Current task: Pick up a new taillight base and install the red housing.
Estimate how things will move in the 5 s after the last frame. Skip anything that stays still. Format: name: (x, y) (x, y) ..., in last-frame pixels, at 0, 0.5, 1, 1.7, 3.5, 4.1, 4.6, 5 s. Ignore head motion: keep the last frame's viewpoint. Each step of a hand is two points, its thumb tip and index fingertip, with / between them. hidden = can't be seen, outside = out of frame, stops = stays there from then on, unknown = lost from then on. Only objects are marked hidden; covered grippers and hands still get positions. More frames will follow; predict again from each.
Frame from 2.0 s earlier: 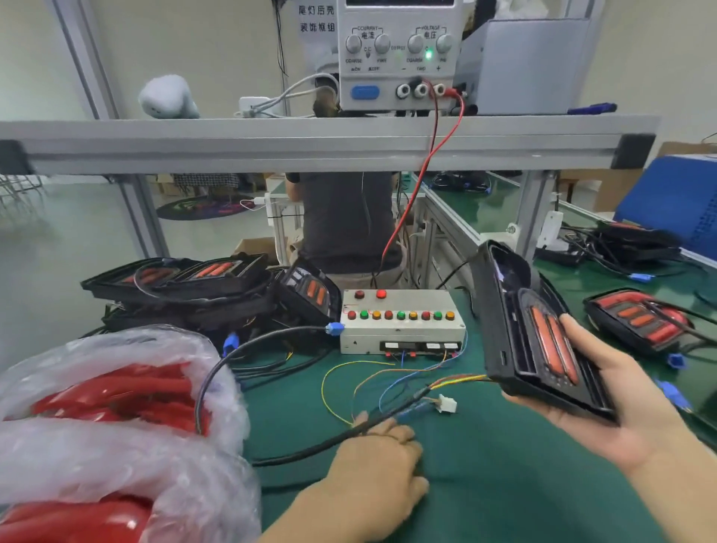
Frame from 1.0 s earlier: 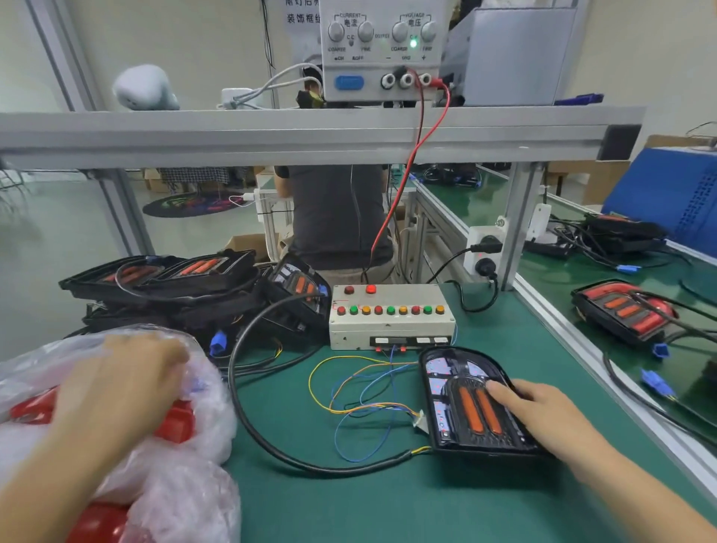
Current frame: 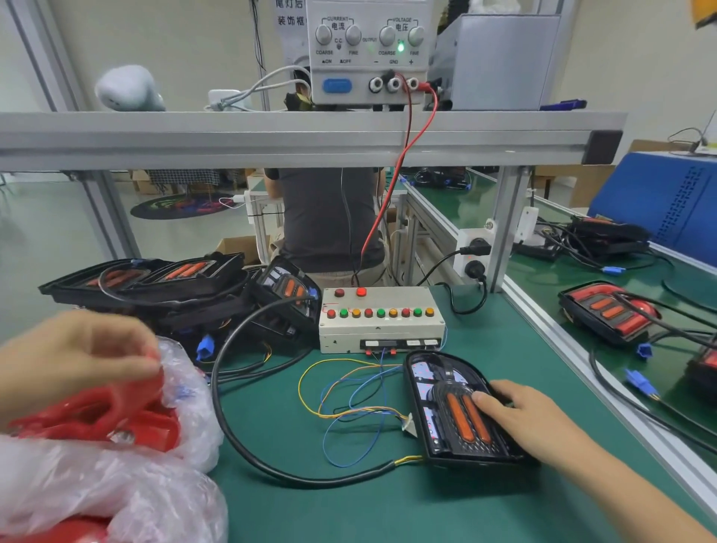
black taillight base with cable: (465, 411) (446, 421) (468, 412) (443, 406) hidden hidden hidden (470, 411)
curved red housing piece: (118, 386) (418, 344) (502, 359) (464, 369) hidden hidden hidden (476, 373)
left hand: (149, 382)/(142, 370) (392, 288)/(393, 301) (426, 366)/(419, 367) (433, 323)/(430, 342) unknown
right hand: (472, 392)/(473, 403) (427, 383)/(413, 370) (511, 398)/(502, 369) (468, 415)/(459, 369) unknown

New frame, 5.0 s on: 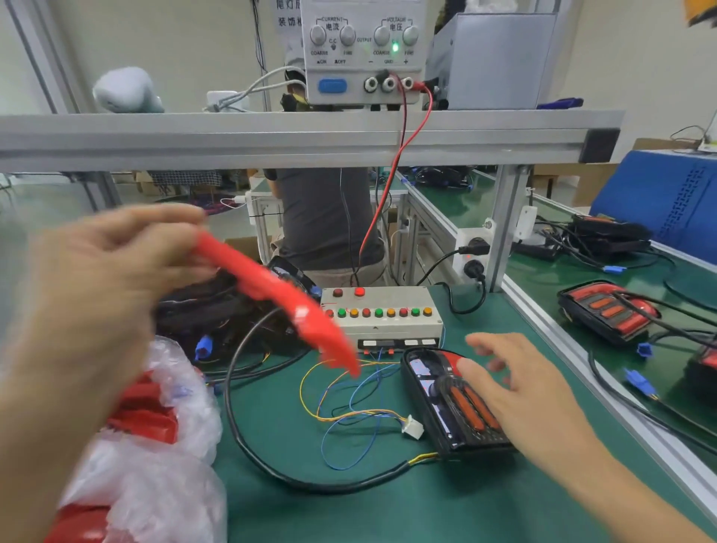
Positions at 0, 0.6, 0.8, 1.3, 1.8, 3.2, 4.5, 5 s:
black taillight base with cable: (457, 405) (457, 405) (457, 405) (458, 407) (470, 384) (474, 382) (475, 382) (484, 380)
curved red housing piece: (455, 362) (455, 362) (455, 362) (475, 363) (492, 364) (500, 368) (501, 358) (510, 354)
curved red housing piece: hidden (468, 360) (495, 345) (477, 377) (434, 382) (435, 385) (436, 382) (442, 375)

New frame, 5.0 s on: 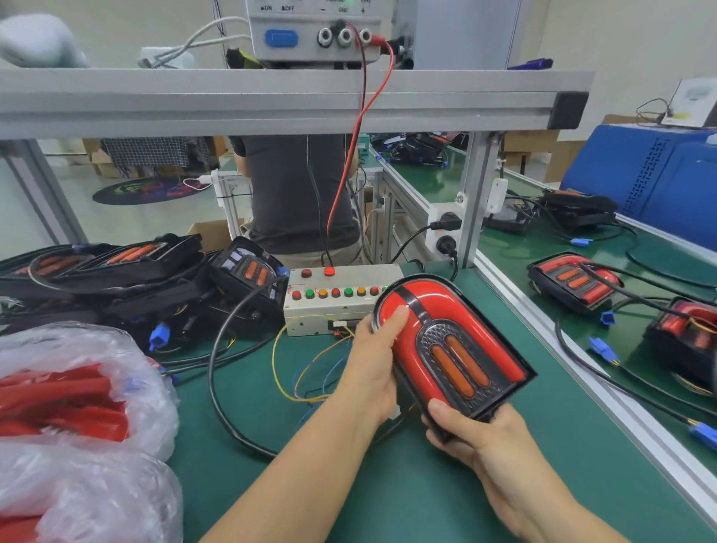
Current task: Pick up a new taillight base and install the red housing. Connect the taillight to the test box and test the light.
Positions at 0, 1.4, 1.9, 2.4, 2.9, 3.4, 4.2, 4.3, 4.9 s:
black taillight base with cable: (450, 356) hidden (506, 364) (508, 365) (494, 355) stops
curved red housing piece: (476, 328) hidden (538, 350) (522, 337) hidden hidden (525, 351) stops
curved red housing piece: (409, 353) hidden (465, 353) (476, 349) (473, 354) stops
white connector with colored test wires: (394, 412) (416, 399) (355, 337) (400, 401) (400, 401) (400, 401) (389, 313) (373, 281) (361, 296)
left hand: (409, 312)/(403, 308) (343, 337)/(349, 338) (337, 347)/(355, 343) (269, 324)/(260, 316) (283, 284)/(297, 293) (383, 343)/(392, 358) (374, 324)/(382, 322) (361, 295)/(372, 288) (348, 296)/(357, 288)

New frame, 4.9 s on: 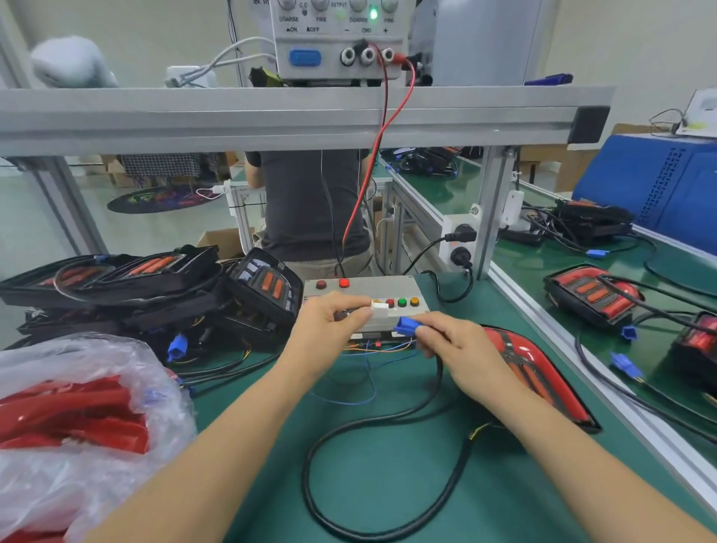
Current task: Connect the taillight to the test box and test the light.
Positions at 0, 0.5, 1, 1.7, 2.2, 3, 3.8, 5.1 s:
black taillight base with cable: (532, 377) (532, 377) (532, 377) (532, 377) (532, 377) (518, 375) (549, 335) (483, 332)
curved red housing piece: (551, 369) (551, 369) (551, 369) (551, 369) (551, 369) (534, 354) (575, 324) (509, 324)
curved red housing piece: (494, 339) (494, 339) (494, 339) hidden hidden (492, 365) (515, 319) (444, 325)
white connector with colored test wires: (379, 310) (387, 322) (380, 328) (422, 322) (430, 318) (440, 349) (453, 387) hidden
left hand: (366, 309)/(374, 301) (377, 320)/(387, 313) (378, 322)/(389, 323) (341, 421)/(339, 395) (311, 362)/(300, 358) (337, 387)/(391, 374) (396, 426)/(417, 411) (305, 325)/(312, 296)
right hand: (418, 328)/(403, 328) (414, 327)/(399, 327) (403, 329)/(385, 333) (444, 320)/(442, 337) (445, 344)/(443, 332) (537, 371)/(558, 360) (569, 334)/(546, 323) (526, 321)/(473, 328)

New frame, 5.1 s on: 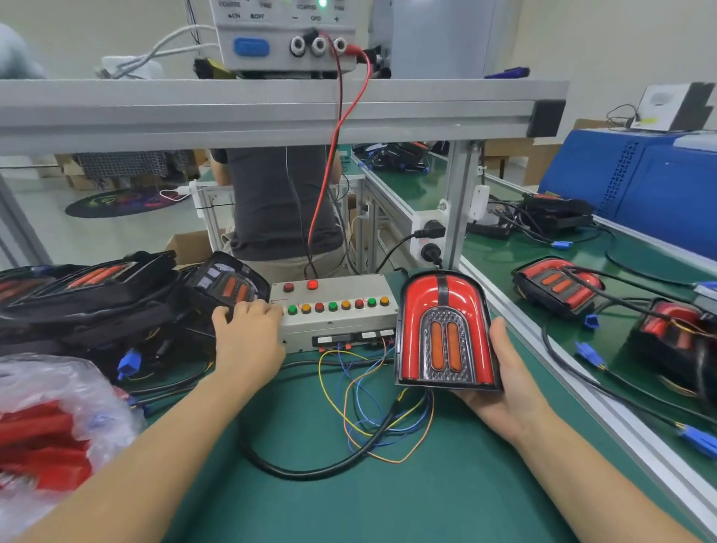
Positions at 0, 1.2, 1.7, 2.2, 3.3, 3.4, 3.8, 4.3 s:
black taillight base with cable: (446, 334) (446, 331) (453, 333) (452, 333) (455, 329) (459, 329) (463, 328) (474, 343)
curved red housing piece: (476, 321) (477, 319) (482, 319) (483, 320) (487, 315) (493, 317) (497, 314) (509, 332)
curved red housing piece: (413, 325) (412, 322) (418, 326) (418, 325) (417, 318) (421, 320) (422, 316) (434, 333)
left hand: (272, 332)/(279, 300) (280, 327)/(282, 298) (374, 342)/(368, 286) (380, 342)/(370, 291) (372, 343)/(371, 292) (378, 343)/(372, 290) (370, 330)/(375, 291) (371, 325)/(376, 290)
right hand: (494, 317)/(443, 326) (495, 311)/(445, 320) (500, 313)/(451, 323) (498, 311)/(451, 324) (504, 307)/(455, 316) (505, 309)/(460, 319) (513, 307)/(464, 315) (519, 318)/(476, 327)

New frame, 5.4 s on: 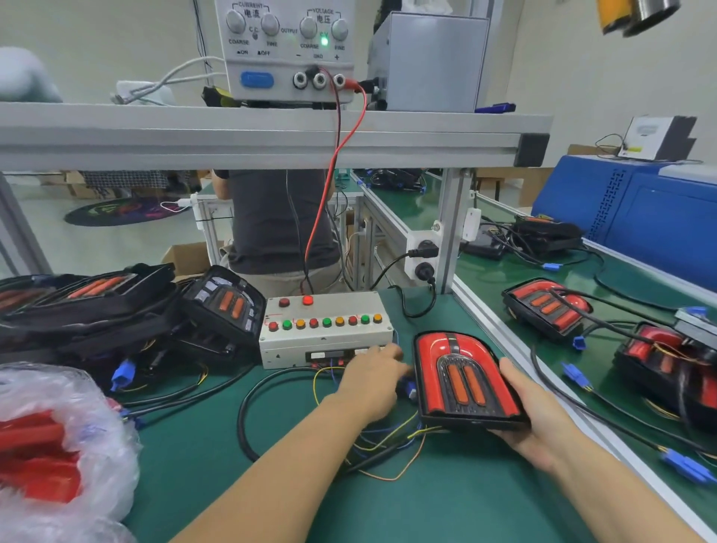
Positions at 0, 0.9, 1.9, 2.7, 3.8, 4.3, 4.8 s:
black taillight base with cable: (466, 381) (489, 386) (489, 386) (467, 388) (547, 347) (664, 326) (529, 369)
curved red housing piece: (493, 369) (499, 388) (499, 388) (494, 373) (577, 334) (702, 313) (548, 362)
curved red housing piece: (431, 372) (432, 341) (432, 341) (432, 380) (513, 324) (628, 292) (510, 339)
white connector with colored test wires: hidden (389, 365) (398, 358) (277, 447) hidden hidden (347, 462)
left hand: (385, 379)/(409, 362) (381, 356)/(398, 338) (378, 369)/(395, 362) (250, 402)/(275, 412) (416, 484)/(392, 458) (336, 413)/(339, 399) (379, 408)/(375, 412)
right hand: (496, 358)/(471, 374) (368, 373)/(410, 388) (382, 348)/(421, 373) (463, 396)/(482, 408) (555, 345)/(549, 348) (680, 337)/(674, 334) (539, 359)/(514, 367)

